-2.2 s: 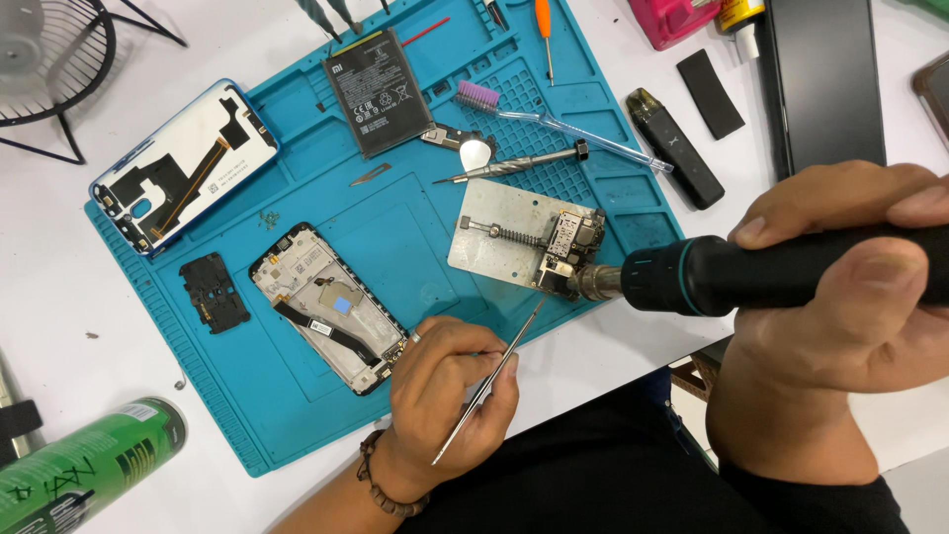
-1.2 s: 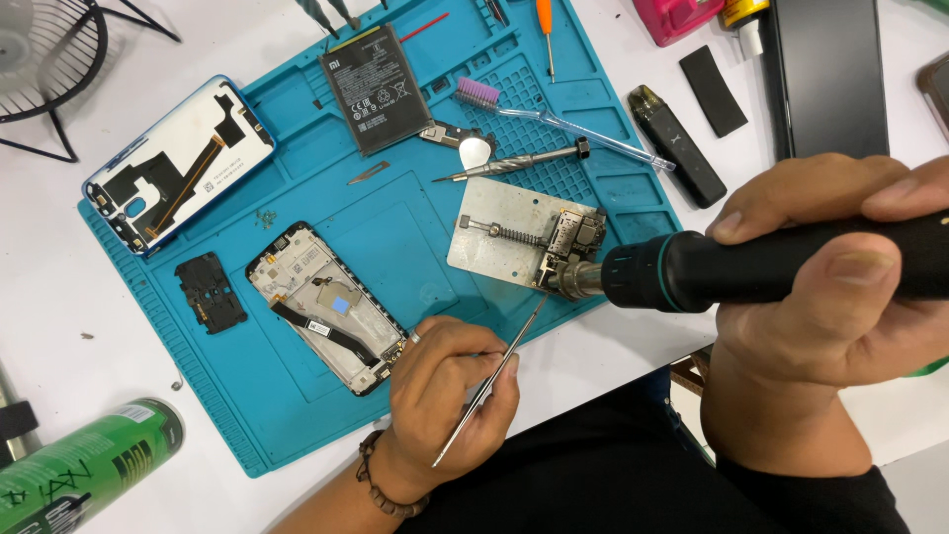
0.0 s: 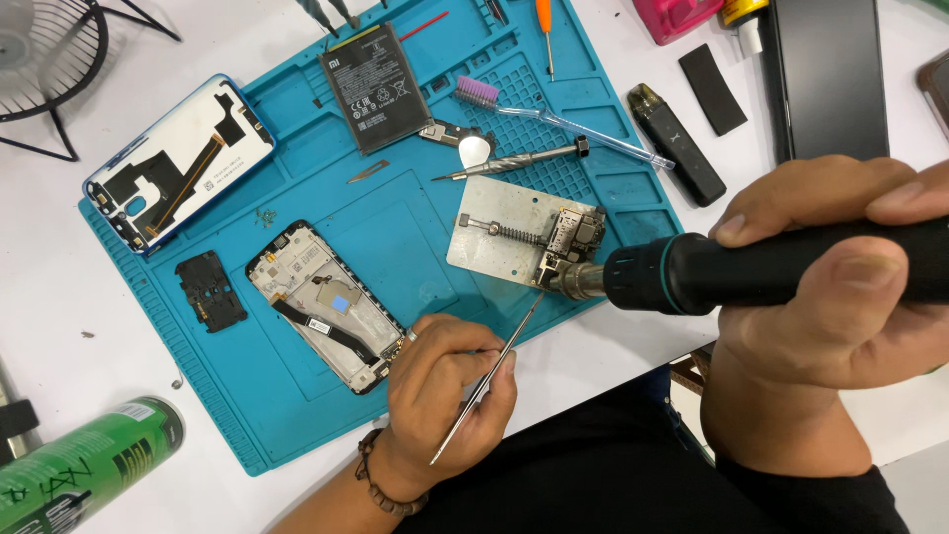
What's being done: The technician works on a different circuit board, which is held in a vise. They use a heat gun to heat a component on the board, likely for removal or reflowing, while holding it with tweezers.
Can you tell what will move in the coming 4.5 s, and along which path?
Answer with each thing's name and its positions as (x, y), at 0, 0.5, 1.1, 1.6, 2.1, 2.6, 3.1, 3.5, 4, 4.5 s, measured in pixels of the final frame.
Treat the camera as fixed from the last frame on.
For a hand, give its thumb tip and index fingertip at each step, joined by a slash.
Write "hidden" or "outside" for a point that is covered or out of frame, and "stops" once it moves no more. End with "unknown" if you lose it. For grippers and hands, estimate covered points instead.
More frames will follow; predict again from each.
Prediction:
black and teal heat gun: (759, 271) (758, 269) (756, 270) (753, 271) (753, 270) (750, 270) (750, 269) (768, 267) (775, 276) (827, 276)
right hand: (875, 243)/(862, 201) (872, 236)/(859, 196) (865, 238)/(856, 202) (865, 243)/(856, 197) (867, 243)/(863, 197) (858, 241)/(859, 200) (859, 243)/(854, 202) (914, 243)/(895, 202) (912, 255)/(890, 208) (909, 240)/(917, 217)

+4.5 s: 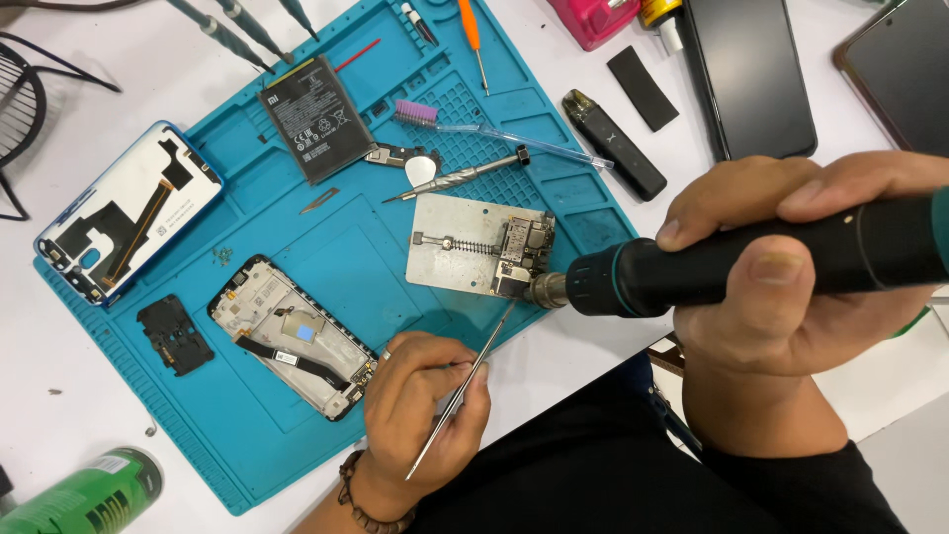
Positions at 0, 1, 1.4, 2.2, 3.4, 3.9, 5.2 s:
black and teal heat gun: (727, 267) (826, 323) (769, 297) (717, 276) (682, 247) (686, 254) (686, 259)
metal tweezers: (460, 395) (467, 393) (456, 388) (450, 397) (432, 405) (446, 394) (455, 393)
left hand: (482, 367)/(460, 379) (492, 374)/(471, 380) (478, 367)/(456, 378) (471, 374)/(451, 386) (455, 378)/(439, 389) (466, 373)/(450, 386) (475, 369)/(457, 383)
right hand: (783, 229)/(802, 203) (881, 325)/(917, 276) (861, 292)/(873, 247) (810, 242)/(821, 206) (766, 189)/(760, 145) (804, 216)/(795, 161) (779, 215)/(779, 171)

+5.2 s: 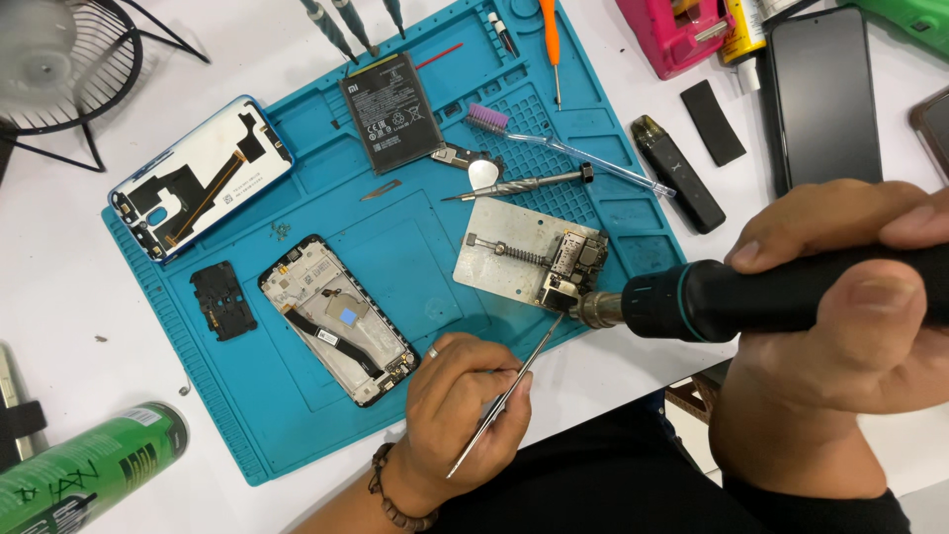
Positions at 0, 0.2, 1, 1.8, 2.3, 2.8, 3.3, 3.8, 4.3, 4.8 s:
black and teal heat gun: (774, 297) (773, 297) (786, 293) (778, 298) (780, 297) (770, 297) (767, 296) (765, 294) (758, 289) (753, 290)
right hand: (891, 266)/(880, 223) (890, 265)/(879, 223) (882, 253)/(891, 224) (887, 267)/(889, 232) (893, 266)/(883, 232) (888, 268)/(878, 226) (878, 265)/(876, 227) (876, 261)/(869, 223) (862, 254)/(860, 225) (855, 259)/(854, 223)

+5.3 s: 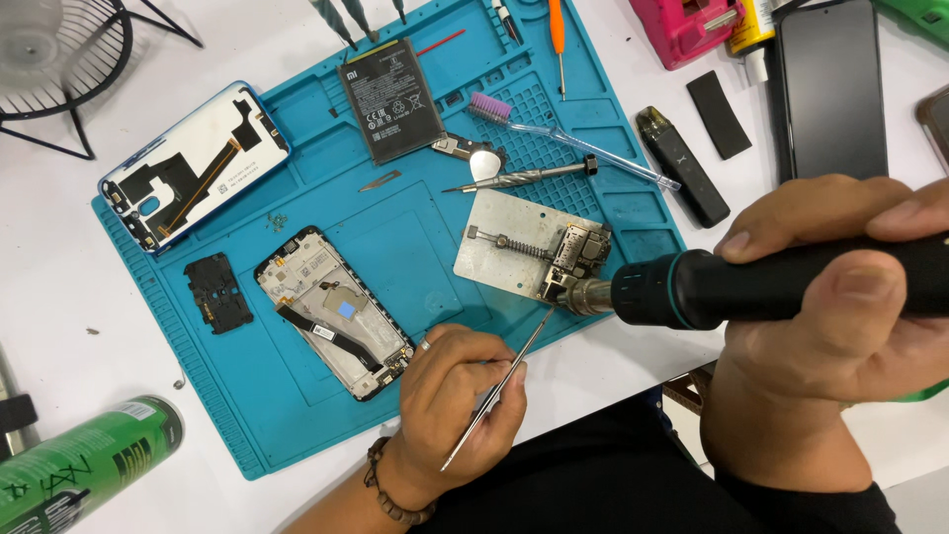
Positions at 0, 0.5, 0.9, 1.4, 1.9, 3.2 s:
black and teal heat gun: (767, 285) (778, 286) (776, 287) (779, 288) (774, 292) (818, 306)
metal tweezers: (497, 390) (502, 393) (501, 396) (501, 396) (497, 398) (497, 416)
left hand: (519, 365)/(499, 379) (524, 374)/(504, 385) (523, 375)/(505, 385) (524, 376)/(506, 386) (521, 376)/(501, 389) (523, 396)/(503, 403)
right hand: (879, 257)/(869, 223) (913, 260)/(896, 216) (908, 248)/(890, 213) (915, 260)/(901, 219) (918, 267)/(903, 224) (917, 259)/(919, 228)

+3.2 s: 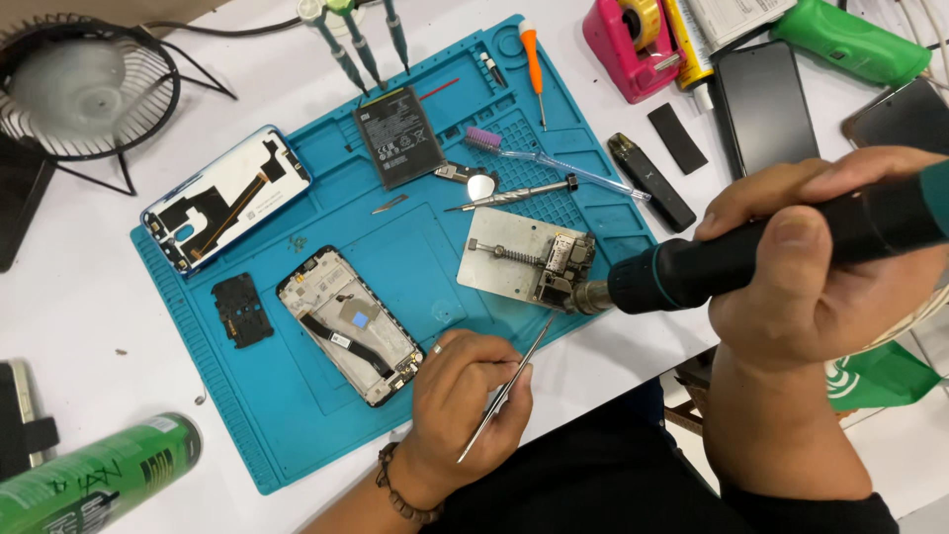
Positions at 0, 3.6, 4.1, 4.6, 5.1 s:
metal tweezers: (504, 390) (478, 392) (400, 457) (236, 526) (263, 479)
left hand: (526, 370)/(509, 379) (500, 373)/(484, 375) (422, 446)/(418, 425) (242, 497)/(230, 506) (275, 453)/(256, 469)

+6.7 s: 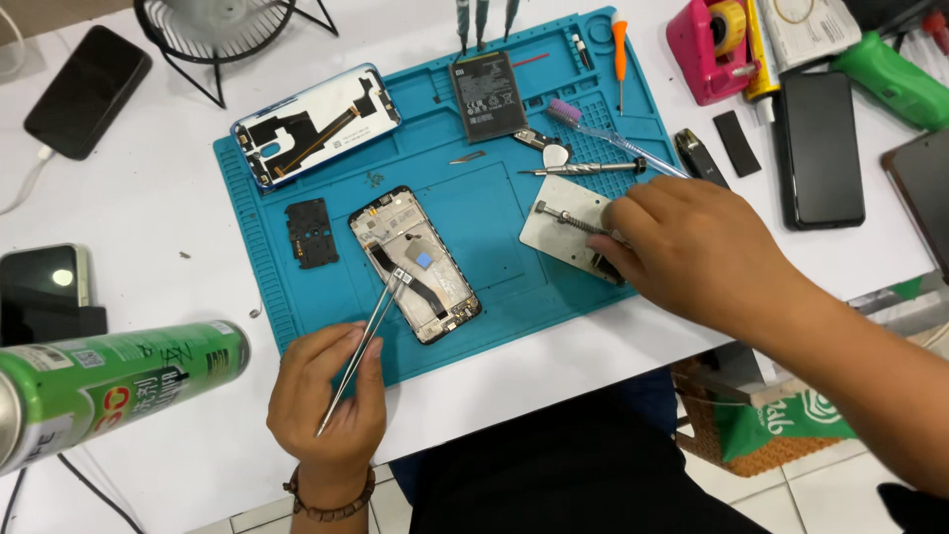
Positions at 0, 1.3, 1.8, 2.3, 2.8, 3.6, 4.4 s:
metal tweezers: (360, 350) (349, 335) stops
metal vise with circuit board: (581, 228) (553, 240) (548, 236) (551, 239) (544, 235) stops
left hand: (373, 340)/(362, 336) (363, 324)/(353, 320) (358, 323)/(347, 320) stops
right hand: (594, 238)/(634, 237) (540, 225)/(546, 229) (525, 229)/(530, 235) (533, 230)/(534, 238) (502, 250)/(520, 257) (530, 232)/(527, 242) (525, 237)/(533, 212)

